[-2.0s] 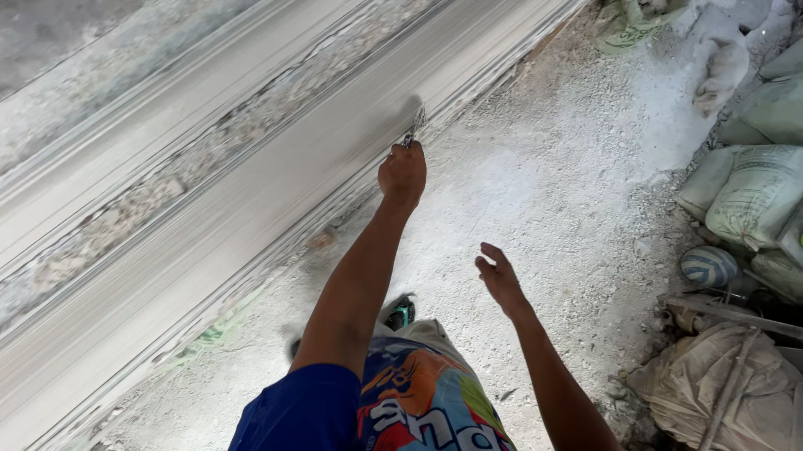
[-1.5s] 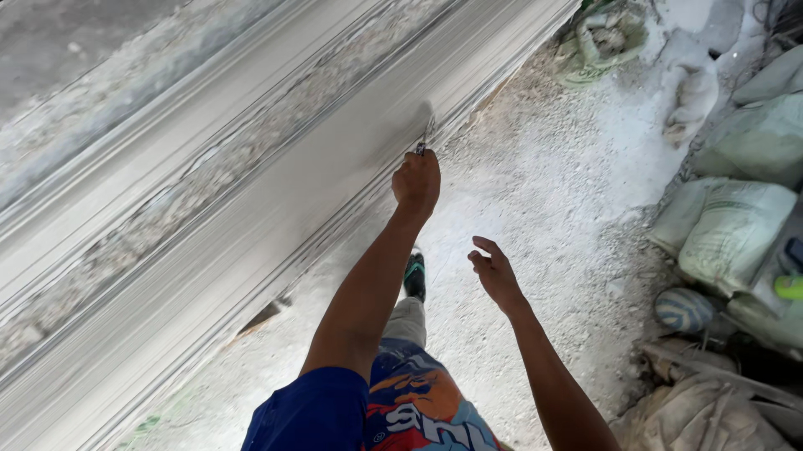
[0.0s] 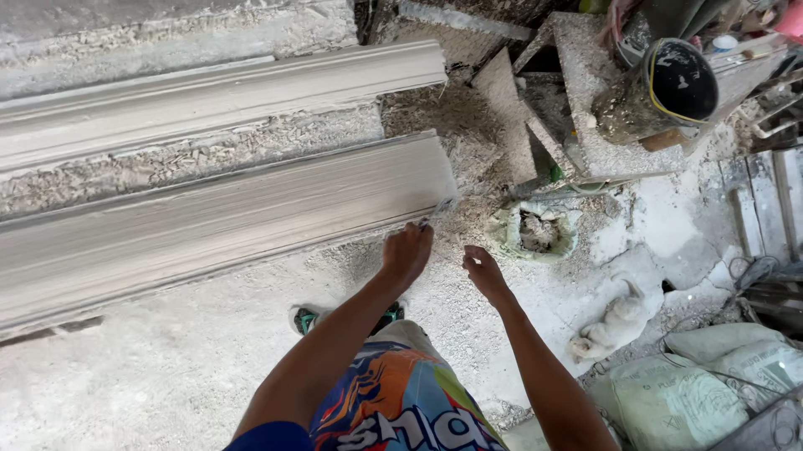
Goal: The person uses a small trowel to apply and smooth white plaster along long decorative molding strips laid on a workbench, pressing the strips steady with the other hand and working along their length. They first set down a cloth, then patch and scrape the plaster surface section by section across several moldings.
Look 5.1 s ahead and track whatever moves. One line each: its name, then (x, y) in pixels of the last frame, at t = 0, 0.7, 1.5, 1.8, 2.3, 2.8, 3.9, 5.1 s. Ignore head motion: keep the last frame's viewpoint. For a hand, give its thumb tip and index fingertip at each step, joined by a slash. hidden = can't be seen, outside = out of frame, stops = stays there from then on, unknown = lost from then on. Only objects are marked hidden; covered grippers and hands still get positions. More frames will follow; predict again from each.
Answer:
small metal trowel with purple handle: (430, 217) (321, 267) (102, 403) outside outside outside outside outside
left hand: (428, 242)/(427, 234) (349, 274)/(342, 275) (121, 408)/(107, 402) outside outside outside outside outside
right hand: (461, 250)/(461, 241) (428, 276)/(426, 269) (154, 350)/(160, 338) outside outside outside outside outside

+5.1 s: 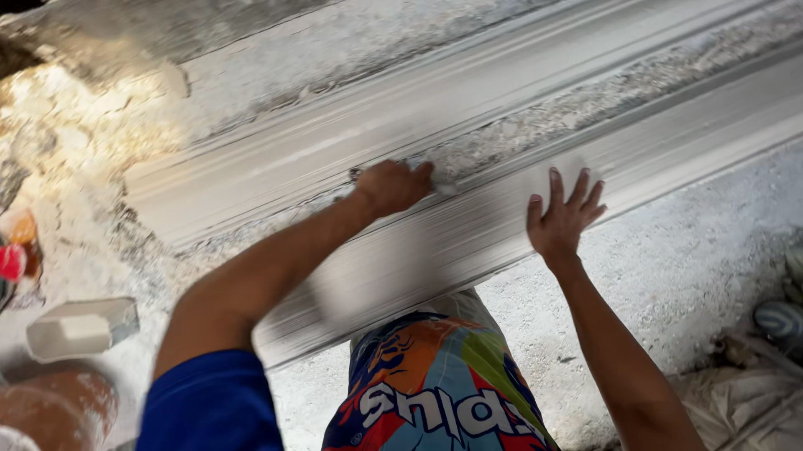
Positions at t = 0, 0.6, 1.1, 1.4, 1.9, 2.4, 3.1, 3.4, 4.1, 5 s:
small metal trowel with purple handle: (414, 182) (491, 143) (607, 87) (694, 58) outside outside outside outside outside outside
wide plaster molding strip: (552, 194) (552, 194) (552, 194) (552, 194) (552, 194) (552, 194) (552, 194) (552, 194) (552, 194) (718, 62)
left hand: (414, 194)/(426, 174) (481, 156)/(492, 146) (608, 101)/(612, 92) (700, 74)/(682, 64) outside outside outside outside outside outside
right hand: (534, 191)/(555, 165) (509, 200)/(530, 173) (699, 130)/(735, 112) (702, 124)/(743, 109) outside outside outside outside outside outside

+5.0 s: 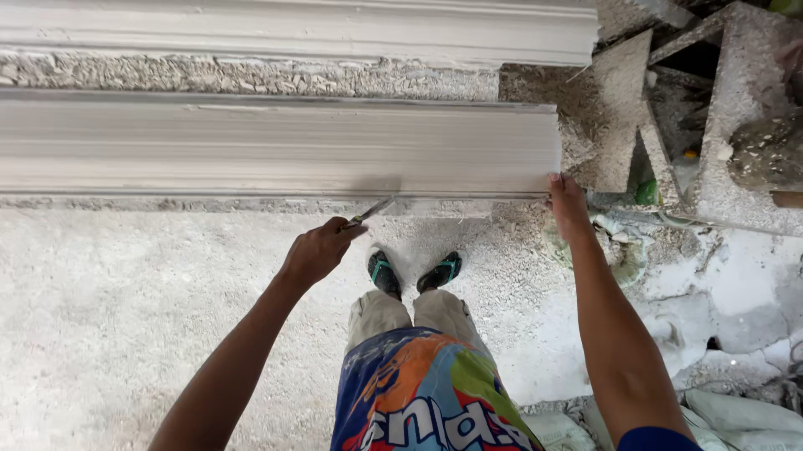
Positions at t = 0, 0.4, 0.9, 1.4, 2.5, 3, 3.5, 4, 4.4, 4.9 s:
small metal trowel with purple handle: (368, 214) (449, 212) (519, 227) (520, 219) (379, 210) (283, 205) (158, 203) (249, 195) (189, 203) (146, 205)
wide plaster molding strip: (263, 148) (278, 132) stops
left hand: (351, 236)/(362, 222) (442, 227)/(446, 218) (505, 246)/(506, 229) (504, 242)/(528, 222) (406, 221)/(375, 220) (302, 203)/(286, 206) (191, 201)/(174, 206) (285, 203)/(264, 207) (213, 199)/(191, 208) (152, 202)/(153, 204)
right hand: (552, 165)/(542, 171) (564, 190)/(554, 195) (559, 228)/(540, 223) (571, 191)/(543, 187) (554, 117)/(556, 110) (389, 194)/(364, 153) (232, 181)/(200, 159) (252, 158)/(228, 146) (213, 163)/(188, 152) (209, 180)/(179, 155)

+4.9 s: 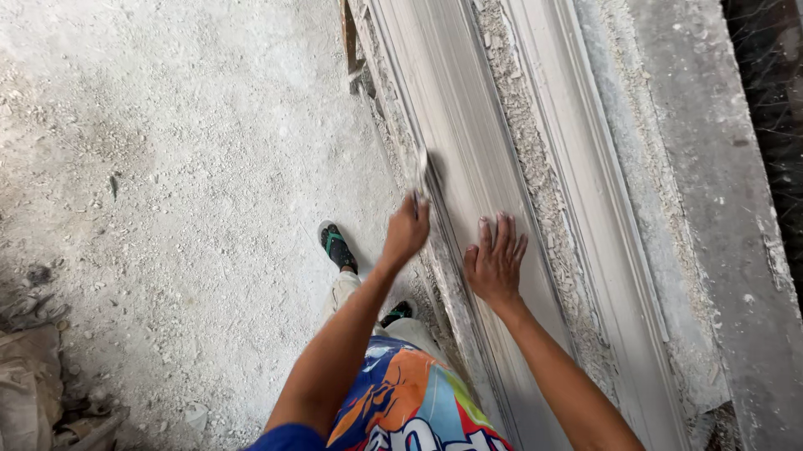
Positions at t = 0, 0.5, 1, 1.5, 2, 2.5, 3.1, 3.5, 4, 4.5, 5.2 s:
small metal trowel with purple handle: (420, 179) (411, 129) (394, 101) (382, 53) outside outside outside outside outside outside outside
left hand: (429, 191)/(418, 179) (417, 149)/(400, 134) (404, 105)/(398, 108) (393, 69)/(381, 68) (370, 17)/(362, 15) outside outside outside outside outside outside
right hand: (466, 237)/(480, 206) (451, 151)/(458, 119) (453, 157)/(462, 125) (434, 105)/(445, 77) (436, 125)/(448, 97) (384, 3)/outside (387, 11)/outside outside outside outside outside

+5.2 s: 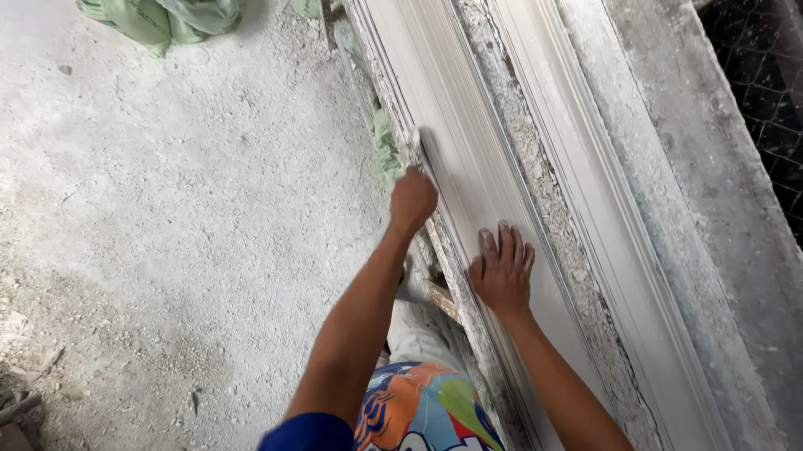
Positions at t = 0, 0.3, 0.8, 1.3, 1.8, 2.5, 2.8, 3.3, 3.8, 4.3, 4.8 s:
small metal trowel with purple handle: (413, 157) (424, 188) (382, 112) (379, 113) (378, 91) (364, 54) (355, 31) (351, 18) (451, 75) (467, 107) (459, 73)
left hand: (428, 186)/(415, 184) (421, 196)/(413, 190) (393, 152)/(384, 152) (383, 127)/(373, 128) (377, 102)/(367, 104) (364, 72)/(352, 66) (356, 56)/(346, 54) (358, 31)/(349, 24) (425, 76)/(433, 59) (444, 98)/(445, 105) (439, 78)/(436, 76)
right hand: (479, 258)/(487, 231) (467, 231)/(475, 203) (436, 165)/(445, 137) (437, 171)/(446, 143) (436, 153)/(442, 126) (421, 96)/(428, 68) (422, 95)/(428, 67) (420, 85)/(426, 59) (448, 91)/(460, 82) (463, 106)/(465, 116) (452, 59)/(459, 65)

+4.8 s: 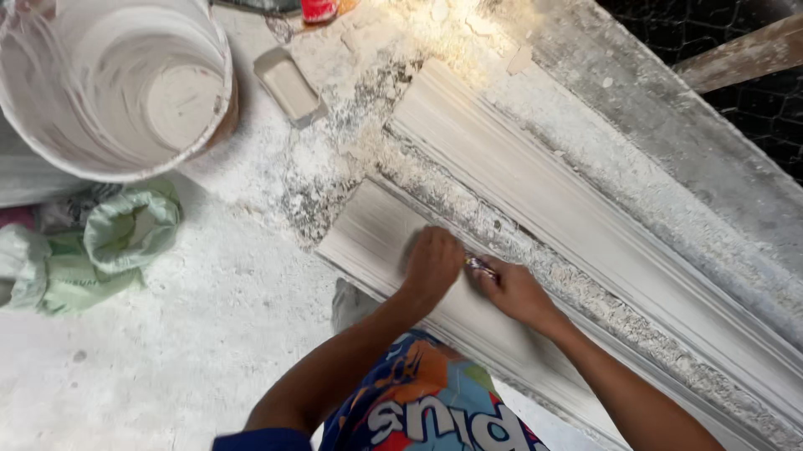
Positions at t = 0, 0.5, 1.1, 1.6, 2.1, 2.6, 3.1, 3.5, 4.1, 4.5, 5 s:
small metal trowel with purple handle: (474, 263) (497, 255) (467, 229) (454, 224) (420, 213) (461, 223) (426, 209) (546, 299) (581, 326) (427, 234) (561, 322)
left hand: (440, 241)/(437, 241) (414, 228)/(412, 207) (403, 237)/(403, 216) (404, 239)/(403, 217) (419, 238)/(419, 239) (458, 231)/(455, 219) (428, 222)/(425, 204) (516, 296)/(516, 286) (540, 317)/(543, 303) (400, 227)/(438, 239) (542, 315)/(537, 311)
right hand: (464, 261)/(463, 241) (488, 243)/(477, 262) (478, 230)/(470, 251) (464, 227)/(459, 247) (430, 276)/(429, 251) (556, 356)/(599, 362) (583, 366)/(610, 370) (598, 381)/(618, 381) (597, 384)/(612, 386) (590, 383)/(604, 383) (603, 384)/(620, 386)

